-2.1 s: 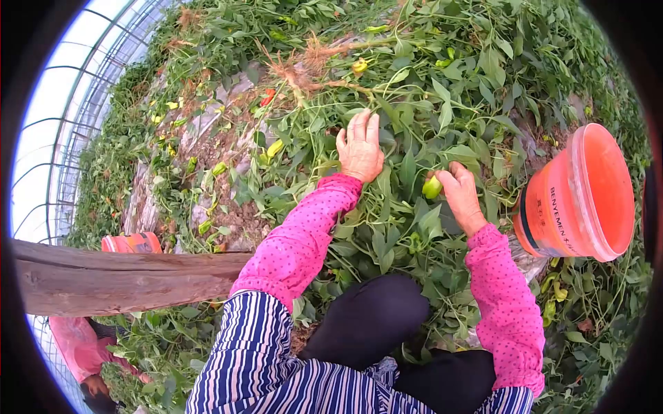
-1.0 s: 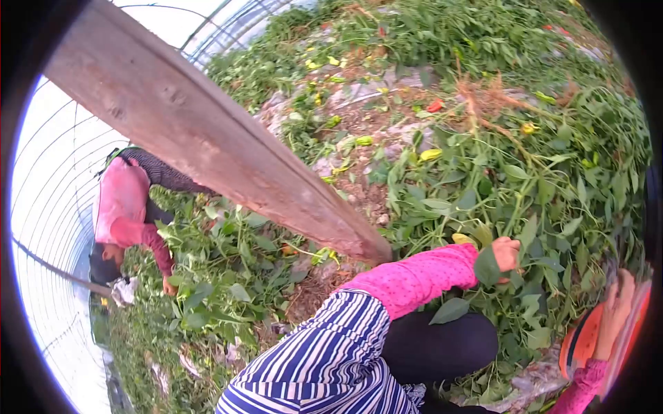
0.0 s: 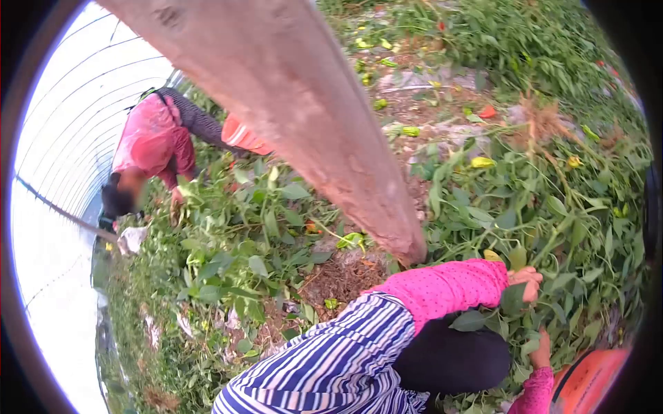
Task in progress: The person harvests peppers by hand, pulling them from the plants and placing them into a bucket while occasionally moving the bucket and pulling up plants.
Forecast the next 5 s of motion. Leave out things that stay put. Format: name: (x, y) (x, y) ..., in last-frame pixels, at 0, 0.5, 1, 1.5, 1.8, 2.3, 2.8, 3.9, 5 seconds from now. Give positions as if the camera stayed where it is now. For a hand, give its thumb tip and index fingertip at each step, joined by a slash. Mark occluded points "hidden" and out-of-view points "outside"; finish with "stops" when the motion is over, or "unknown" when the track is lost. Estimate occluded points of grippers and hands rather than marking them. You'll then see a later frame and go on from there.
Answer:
uprooted leafy pepper plant: (523, 228) (529, 260) (500, 240) (481, 236) (489, 241) (495, 249) (500, 253) (499, 249) (515, 247)
left hand: (523, 308)/(527, 299) (528, 320)/(551, 322) (484, 312)/(493, 304) (478, 305)/(484, 301) (478, 314)/(487, 304) (485, 312)/(492, 305) (483, 317)/(492, 304) (485, 316)/(496, 305) (511, 320)/(516, 310)
right hand: (528, 335)/(536, 322) (492, 355)/(500, 349) (485, 368)/(506, 356) (542, 336)/(552, 330) (481, 352)/(493, 343) (571, 309)/(572, 308) (496, 363)/(509, 352) (494, 361)/(498, 361) (504, 359)/(505, 353)

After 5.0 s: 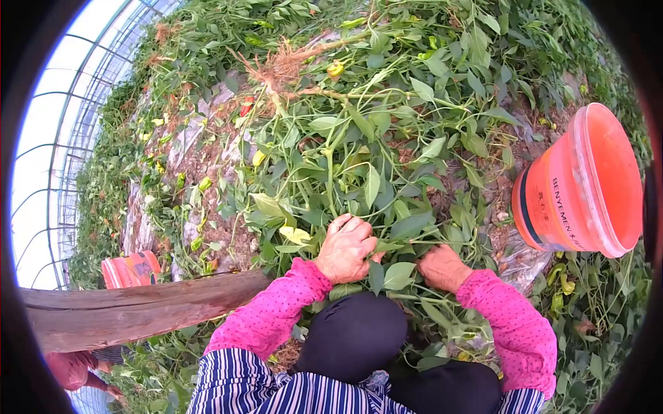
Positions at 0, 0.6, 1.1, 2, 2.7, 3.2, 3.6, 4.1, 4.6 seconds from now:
uprooted leafy pepper plant: (331, 191) (324, 186) (330, 170) (328, 169) (322, 172) (322, 180) (339, 175) stops
left hand: (377, 257)/(371, 247) (391, 272)/(389, 242) (413, 264)/(409, 248) (444, 282)/(449, 260) (446, 268)/(449, 256) (438, 271)/(442, 254) (475, 279)/(478, 236) (371, 234)/(363, 227) (382, 230)/(373, 225)
right hand: (429, 276)/(426, 270) (451, 281)/(450, 276) (486, 267)/(485, 265) (472, 270)/(474, 263) (466, 262)/(468, 249) (538, 249)/(547, 225) unknown

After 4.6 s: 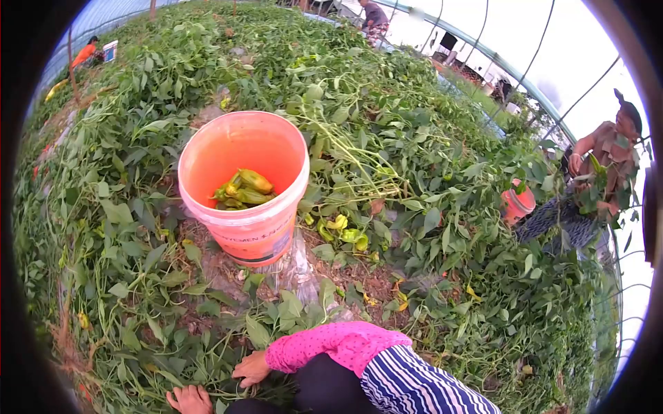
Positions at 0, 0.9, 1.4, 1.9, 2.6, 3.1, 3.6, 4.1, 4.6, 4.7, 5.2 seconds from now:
long pale green pepper: hidden hidden hidden (184, 325) (212, 305) (254, 293) (276, 350) (174, 212) hidden hidden hidden
uprooted leafy pepper plant: (140, 367) (160, 407) outside outside stops
uprooted pepper plant with forked stem: hidden (120, 330) (149, 349) (153, 353) (162, 359) (162, 350) (138, 340) stops
left hand: (200, 388)/(195, 390) (201, 375)/(197, 382) outside (166, 380)/(156, 374) (201, 361)/(193, 357) (222, 343)/(210, 328) (257, 369)/(255, 364) (258, 382)/(253, 383) (264, 378)/(259, 377) (267, 378)/(262, 376) (265, 372)/(258, 370)
right hand: (245, 387)/(235, 377) (141, 311)/(142, 303) (198, 364)/(195, 358) (207, 373)/(190, 362) (232, 295)/(229, 288) (273, 314)/(266, 288) (318, 361)/(304, 340) (208, 230)/(207, 227) (182, 289)/(183, 295) (184, 289)/(186, 293) (190, 251)/(188, 247)

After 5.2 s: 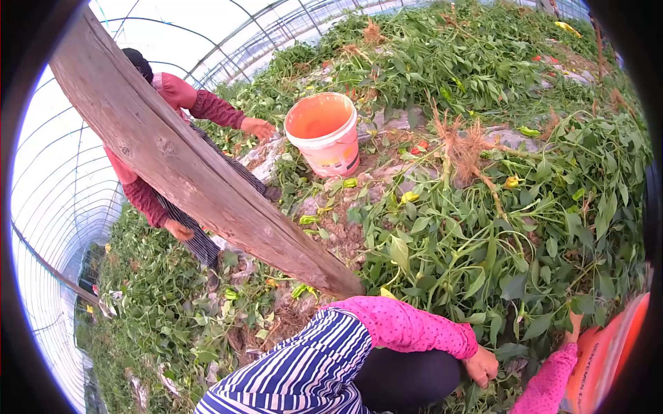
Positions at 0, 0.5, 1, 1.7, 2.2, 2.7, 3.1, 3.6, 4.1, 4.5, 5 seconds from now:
long green pepper: hidden (538, 403) outside outside outside hidden hidden hidden hidden hidden hidden
leafy pepper branch: hidden (559, 375) (506, 411) (534, 346) (523, 395) (523, 395) (523, 395) (523, 395) hidden hidden hidden
left hand: (480, 389)/(479, 380) (527, 364)/(538, 361) (511, 397)/(519, 391) (518, 376)/(516, 363) outside unknown
right hand: (575, 303)/(577, 300) (546, 372)/(551, 373) outside/(509, 404) unknown

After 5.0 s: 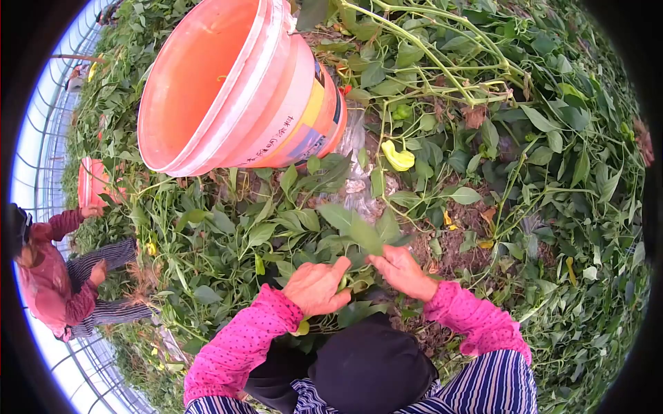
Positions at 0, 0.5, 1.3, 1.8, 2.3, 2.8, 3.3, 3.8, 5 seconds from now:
wrinkled yellow-green pepper: (301, 325) (100, 206) hidden hidden hidden hidden hidden hidden hidden
small curled yellow pepper: (398, 156) (402, 156) (431, 228) (435, 213) (439, 198) (353, 259) (367, 257) (393, 255) (160, 293)
small round green pepper: (402, 112) (402, 112) hidden hidden hidden hidden (426, 201) (429, 229) (198, 216)
left hand: (347, 292)/(339, 268) (32, 159)/(46, 127) (409, 211)/(423, 186) (387, 190)/(391, 183) (379, 211)/(391, 209) (331, 250)/(337, 258) (357, 252)/(361, 252) (380, 255)/(383, 247) (92, 213)/(124, 157)
right hand: (371, 260)/(367, 256) (414, 149)/(420, 148) (421, 211)/(420, 213) (468, 206)/(473, 206) (403, 208)/(403, 194) (408, 107)/(409, 98) (441, 219)/(442, 207) (442, 258)/(444, 247) (426, 145)/(432, 137)

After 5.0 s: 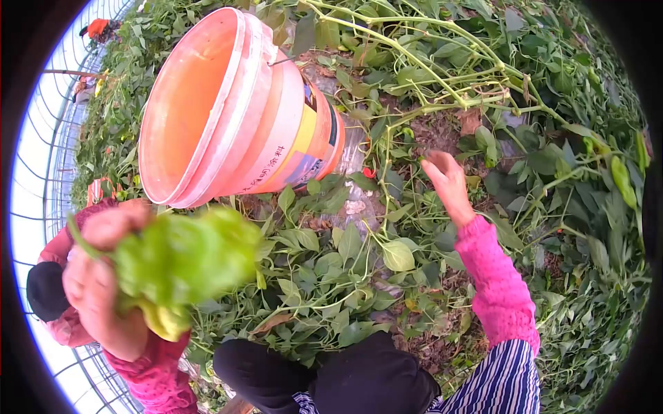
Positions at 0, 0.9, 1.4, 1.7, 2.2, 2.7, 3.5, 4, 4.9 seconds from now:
leafy pepper plant: hidden (469, 132) (469, 132) (469, 132) (452, 153) (429, 248) (424, 212) (450, 247) (440, 261)
left hand: (95, 262)/(117, 212) (175, 165)/(189, 177) (172, 174)/(188, 183) (171, 170)/(188, 176) (167, 175)/(187, 177) (169, 173)/(184, 177) (164, 175)/(177, 171) (163, 177)/(177, 174) (159, 176)/(171, 171)
right hand: (423, 163)/(431, 154) (483, 296)/(483, 302) (483, 285)/(491, 281) (563, 203)/(566, 211) (462, 192)/(479, 195) (493, 304)/(506, 292) (423, 235)/(433, 226) (469, 307)/(472, 299) (478, 290)/(479, 283)

